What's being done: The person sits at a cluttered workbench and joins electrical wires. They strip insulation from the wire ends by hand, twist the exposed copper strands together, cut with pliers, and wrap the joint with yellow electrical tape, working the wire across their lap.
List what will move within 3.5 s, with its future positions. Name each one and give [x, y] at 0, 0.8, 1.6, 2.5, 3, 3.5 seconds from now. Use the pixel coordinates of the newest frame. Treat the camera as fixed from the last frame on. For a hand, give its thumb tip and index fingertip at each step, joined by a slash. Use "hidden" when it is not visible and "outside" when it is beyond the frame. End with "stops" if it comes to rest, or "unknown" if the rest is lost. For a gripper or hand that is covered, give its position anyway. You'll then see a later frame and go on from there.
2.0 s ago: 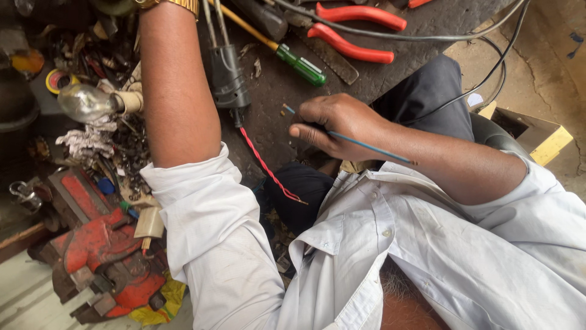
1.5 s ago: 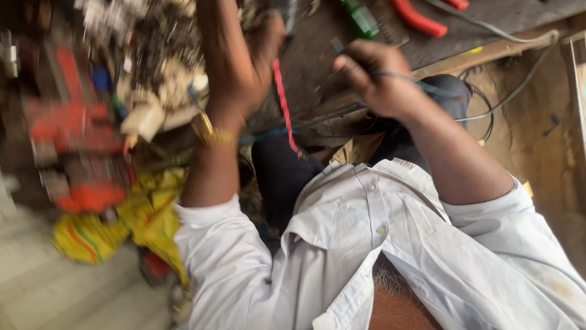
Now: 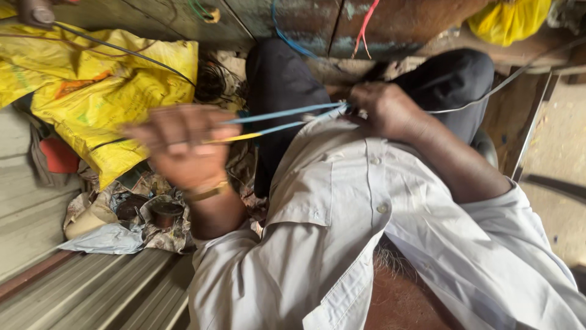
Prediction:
blue wire leads: [275, 116] [260, 103] [291, 116] [163, 118] [156, 125] [174, 128]
left hand: [119, 127]/[177, 154] [33, 133]/[76, 137] [247, 103]/[217, 82] [41, 110]/[41, 110] outside [35, 57]/[11, 28]
right hand: [347, 122]/[340, 97] [419, 104]/[421, 91] [326, 128]/[333, 117] [351, 109]/[359, 73] [382, 111]/[393, 88] [372, 113]/[377, 80]

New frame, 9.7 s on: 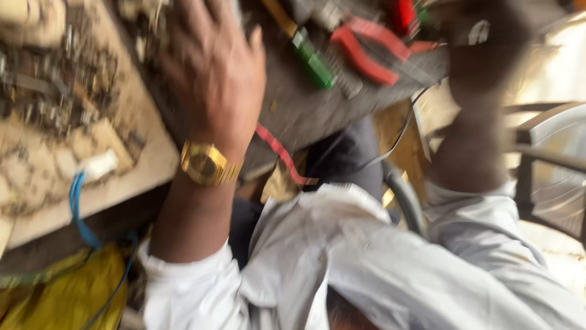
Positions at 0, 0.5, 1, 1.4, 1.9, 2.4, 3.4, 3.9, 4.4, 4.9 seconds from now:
dark grey power cable: [403, 128] [378, 161] [387, 152] [379, 156] [371, 172] [372, 175] [332, 209] stops
red twisted wire: [282, 154] [282, 154] [282, 154] [282, 154] [282, 154] [282, 154] [282, 154] [295, 177] [292, 174] [291, 174]
right hand: [432, 19]/outside [389, 153]/[391, 149] [313, 184]/[306, 170] [322, 197]/[316, 185] [314, 223]/[310, 213] [306, 214]/[303, 207] [331, 175]/[333, 173] [314, 171]/[315, 169] [312, 177]/[310, 175] [309, 183]/[309, 178]

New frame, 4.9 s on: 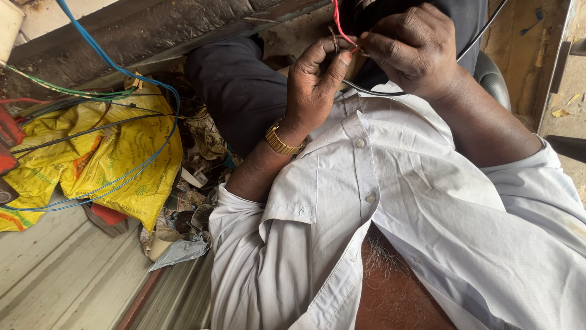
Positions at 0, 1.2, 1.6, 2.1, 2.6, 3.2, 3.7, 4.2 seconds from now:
dark grey power cable: [385, 94] [369, 98] [376, 100] [376, 100] stops
right hand: [363, 50]/[364, 41] [362, 60]/[367, 49] [367, 51]/[367, 52] [377, 54]/[375, 54] [363, 61]/[368, 54] [362, 70]/[380, 52] [365, 61]/[370, 49] [375, 57]/[375, 51]

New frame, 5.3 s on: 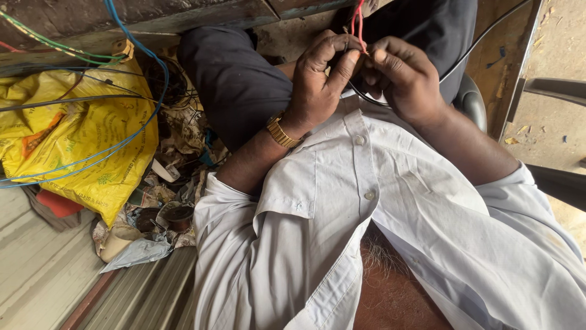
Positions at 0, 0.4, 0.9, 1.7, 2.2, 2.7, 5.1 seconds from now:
dark grey power cable: [377, 103] [381, 105] [382, 106] [379, 106] [386, 108] [392, 108] [436, 72]
red twisted wire: [357, 23] [357, 25] [359, 25] [359, 23] [358, 24] [360, 25] outside
left hand: [357, 53]/[362, 46] [357, 55]/[363, 47] [357, 58]/[366, 49] [357, 54]/[365, 47] [358, 56]/[367, 46] [361, 61]/[373, 45] [371, 57]/[378, 53]
right hand: [375, 56]/[373, 56] [372, 60]/[379, 54] [376, 59]/[381, 53] [379, 54]/[385, 50] [377, 63]/[379, 55] [383, 69]/[386, 52] unknown

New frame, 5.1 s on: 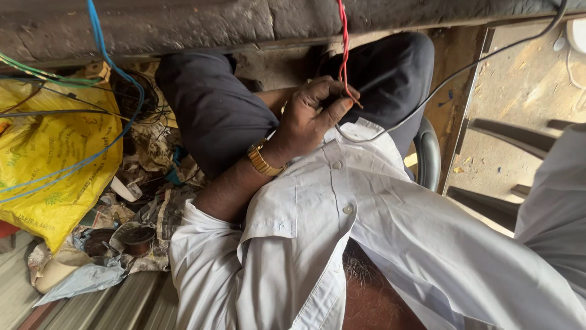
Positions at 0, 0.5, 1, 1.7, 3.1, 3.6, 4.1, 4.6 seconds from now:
dark grey power cable: [403, 121] [403, 133] [373, 148] [369, 149] [391, 143] [392, 148] [382, 143] [370, 149]
red twisted wire: [345, 50] [345, 63] [338, 62] [336, 66] [329, 65] [326, 70] [323, 72] [316, 96]
combination pliers with red and black handles: hidden [534, 83] [395, 109] [392, 108] [431, 122] hidden hidden hidden
left hand: [348, 103]/[354, 100] [351, 96]/[358, 92] [347, 90]/[351, 86] [344, 91]/[350, 85] [333, 104]/[341, 91] [324, 114]/[323, 111] [315, 116]/[314, 110] [321, 117]/[317, 111]

